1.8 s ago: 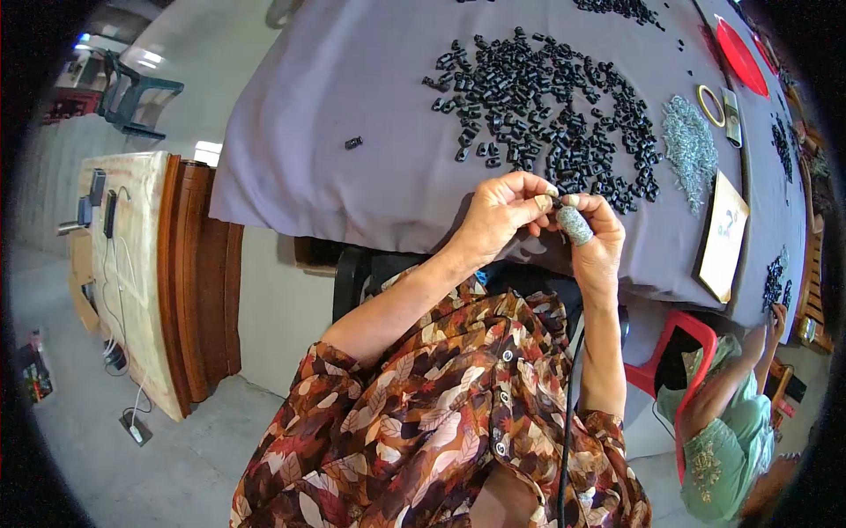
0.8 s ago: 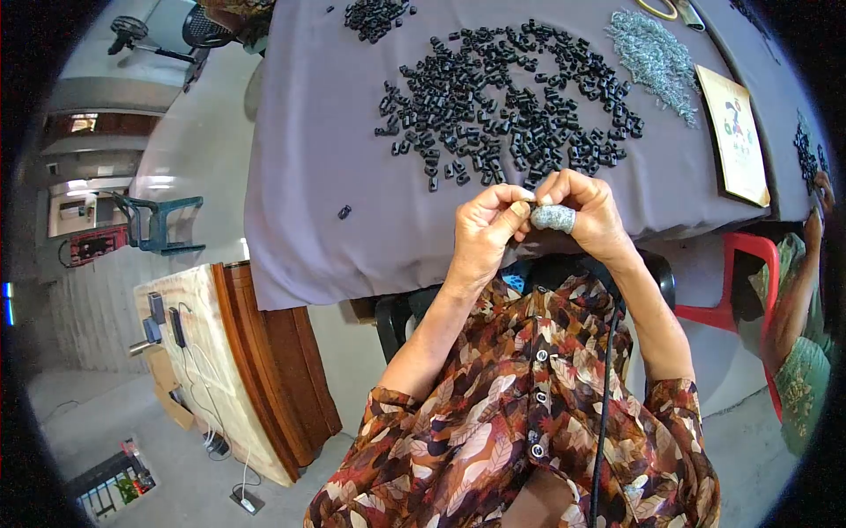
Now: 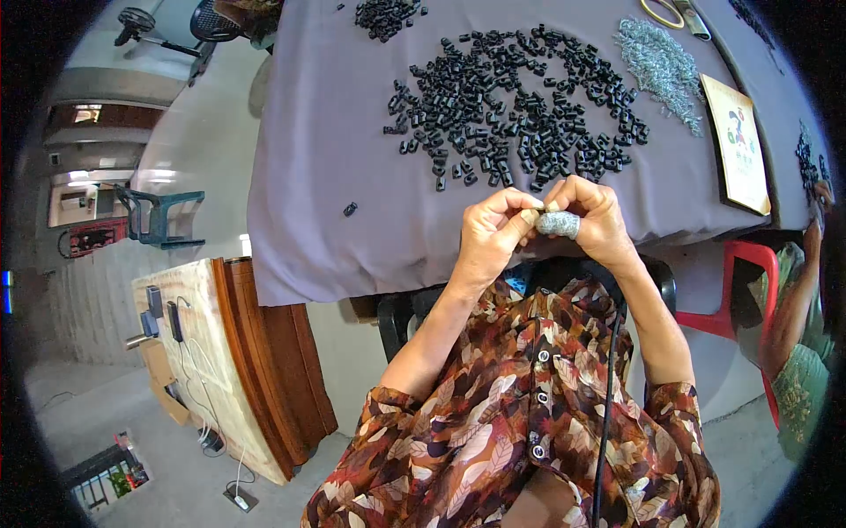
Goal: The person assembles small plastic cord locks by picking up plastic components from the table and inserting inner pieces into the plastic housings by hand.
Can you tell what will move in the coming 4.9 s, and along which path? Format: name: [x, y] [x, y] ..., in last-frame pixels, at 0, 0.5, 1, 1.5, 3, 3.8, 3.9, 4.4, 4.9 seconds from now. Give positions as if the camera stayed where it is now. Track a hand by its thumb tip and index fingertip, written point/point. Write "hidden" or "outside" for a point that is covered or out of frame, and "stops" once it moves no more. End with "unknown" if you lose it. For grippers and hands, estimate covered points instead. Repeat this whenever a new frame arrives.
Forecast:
black plastic cord lock: [542, 211] [545, 212] [541, 211] [538, 208] hidden [351, 204] [348, 206] [352, 206] [356, 206]
left hand: [535, 211]/[540, 208] [539, 212]/[545, 209] [536, 208]/[532, 191] [533, 207]/[532, 192] [446, 191]/[449, 180] [362, 200]/[350, 194] [347, 198]/[333, 193] [372, 193]/[367, 185] [535, 125]/[513, 83]
right hand: [542, 218]/[551, 213] [542, 216]/[559, 212] [539, 222]/[537, 201] [533, 222]/[534, 202] [671, 140]/[668, 125] [685, 131]/[681, 114] [684, 127]/[684, 118] [662, 136]/[666, 124] [664, 137]/[662, 128]

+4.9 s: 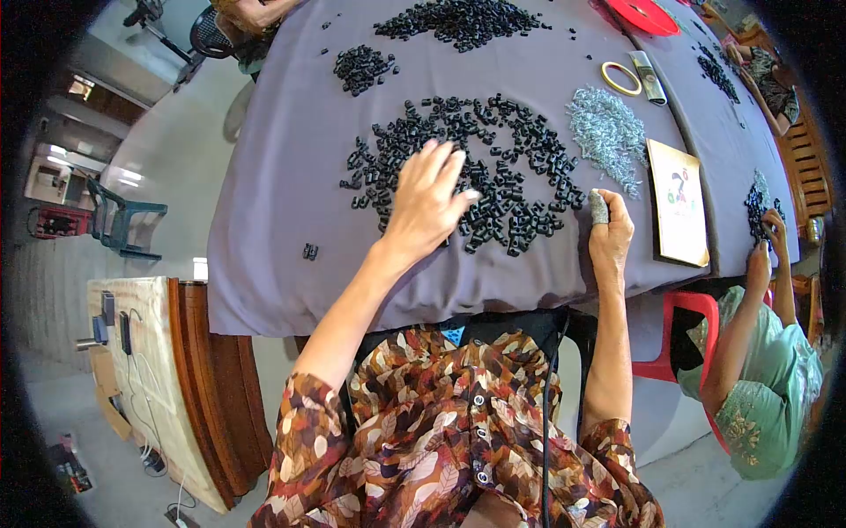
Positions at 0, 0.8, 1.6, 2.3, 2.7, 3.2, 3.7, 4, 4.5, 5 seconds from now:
pile of black plastic parts: [469, 169] [462, 175] [444, 170] [451, 172] [449, 172] [445, 173] [447, 168] [457, 167] [467, 176] [467, 174]
left hand: [474, 194]/[460, 154] [461, 192]/[434, 137] [536, 210]/[515, 141] [549, 232]/[540, 174] [563, 204]/[563, 152] [559, 206]/[551, 156] [515, 216]/[519, 184] [488, 210]/[493, 187] [489, 158]/[482, 155] [482, 116]/[483, 111]

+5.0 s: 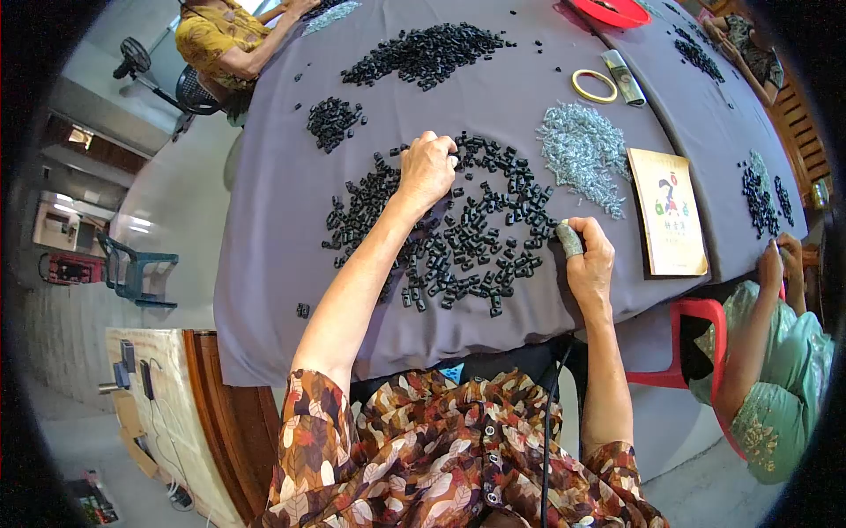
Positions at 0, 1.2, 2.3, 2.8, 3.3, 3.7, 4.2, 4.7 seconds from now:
black plastic cord lock: [453, 154] [529, 276] hidden hidden [502, 293] stops
left hand: [452, 158]/[453, 153] [521, 289]/[527, 275] [499, 325]/[509, 315] [499, 300]/[509, 291] [499, 299]/[504, 286] stops
right hand: [568, 233]/[571, 227] [573, 234]/[575, 226] [606, 242]/[598, 238] [570, 241]/[568, 235] [585, 225]/[584, 220] [575, 229]/[575, 223] [573, 229]/[575, 220] [599, 244]/[600, 235]

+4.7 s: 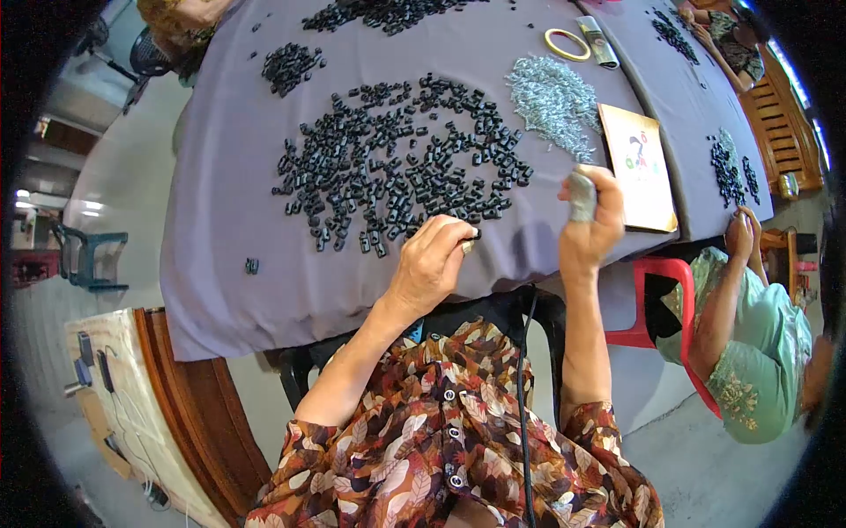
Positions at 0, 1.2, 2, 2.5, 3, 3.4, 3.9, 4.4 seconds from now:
black plastic cord lock: [473, 238] [459, 232] [456, 230] [456, 228] [455, 227] [450, 224] [451, 226] [465, 243]
small metal spring: hidden hidden hidden [525, 181] [577, 162] [486, 202] [456, 220] hidden
left hand: [460, 241]/[468, 232] [452, 232]/[460, 220] [452, 233]/[454, 221] [452, 234]/[452, 218] [450, 232]/[452, 217] [448, 232]/[449, 215] [444, 229]/[446, 219] [460, 247]/[468, 241]
right hand: [577, 182]/[579, 172] [551, 175]/[552, 171] [564, 172]/[560, 167] [536, 193]/[533, 180] [578, 172]/[576, 168] [495, 211]/[494, 202] [468, 226]/[465, 218] [469, 240]/[480, 238]

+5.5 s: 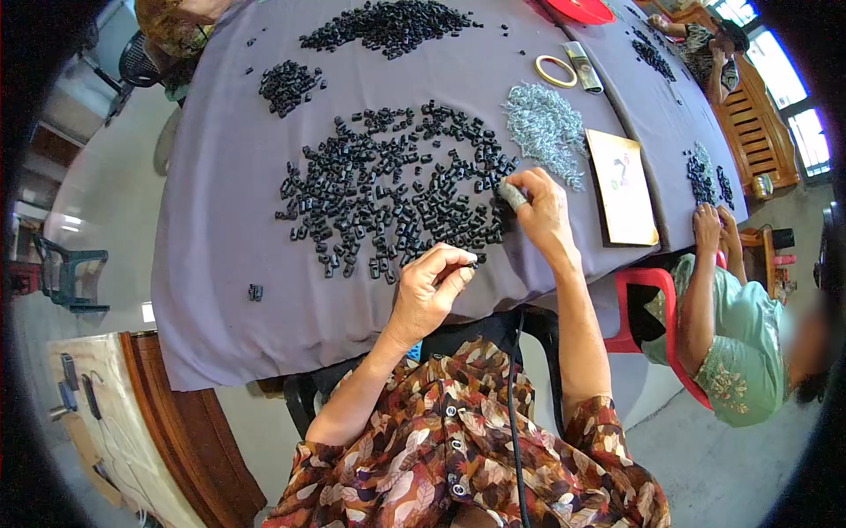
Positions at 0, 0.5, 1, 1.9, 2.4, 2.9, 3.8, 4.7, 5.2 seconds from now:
black plastic cord lock: [473, 264] [468, 262] [460, 257] stops
black plastic inner piece: hidden [447, 148] [468, 181] [473, 253] [467, 260] [464, 257] hidden hidden hidden
left hand: [465, 271]/[469, 264] [466, 270]/[468, 259] [460, 261]/[461, 250] [461, 263]/[469, 256] [457, 258]/[462, 257] [455, 258]/[460, 258] [456, 258]/[459, 259] [454, 265]/[449, 250] [450, 254]/[453, 248]
right hand: [512, 191]/[510, 183] [460, 148]/[461, 151] [472, 194]/[474, 180] [475, 264]/[475, 256] [471, 265]/[475, 258] [465, 264]/[470, 259] [461, 268]/[475, 261] [454, 278]/[464, 250] [454, 275]/[458, 256]

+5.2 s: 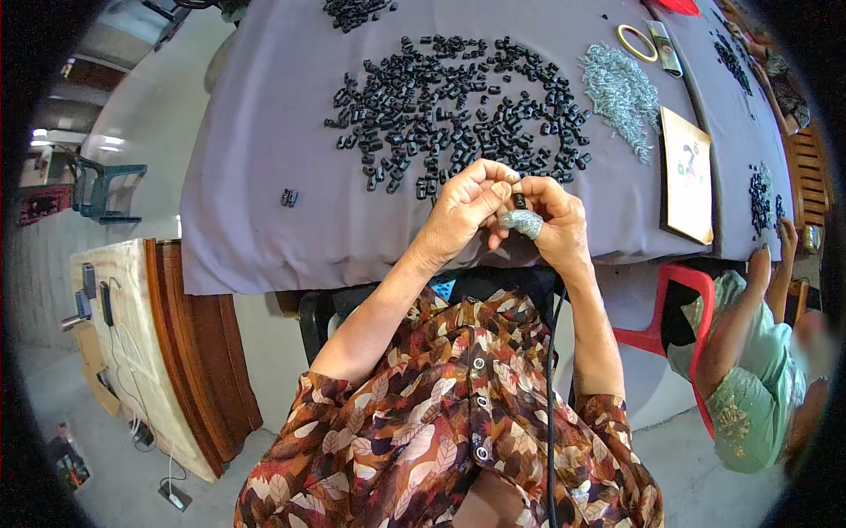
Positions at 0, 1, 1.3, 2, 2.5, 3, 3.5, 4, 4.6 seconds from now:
black plastic cord lock: [518, 197] [526, 205] [441, 190] [297, 194] [296, 183] stops
black plastic cord lock housing: hidden hidden hidden hidden [434, 204] [437, 199] [456, 209] [472, 210] [478, 201]
left hand: [508, 186]/[512, 182] [520, 208]/[528, 206] [430, 199]/[436, 191] [303, 189]/[300, 182] [443, 211]/[432, 204] [434, 204]/[434, 193] [447, 211]/[448, 206] [468, 220]/[473, 207] [469, 204]/[473, 195]
right hand: [507, 212]/[515, 192] [622, 143]/[626, 140] [611, 133]/[618, 134] [604, 163]/[608, 148] [604, 165]/[604, 150] [581, 164]/[587, 158] [494, 225]/[486, 208] [497, 225]/[489, 206] [499, 220]/[498, 202]

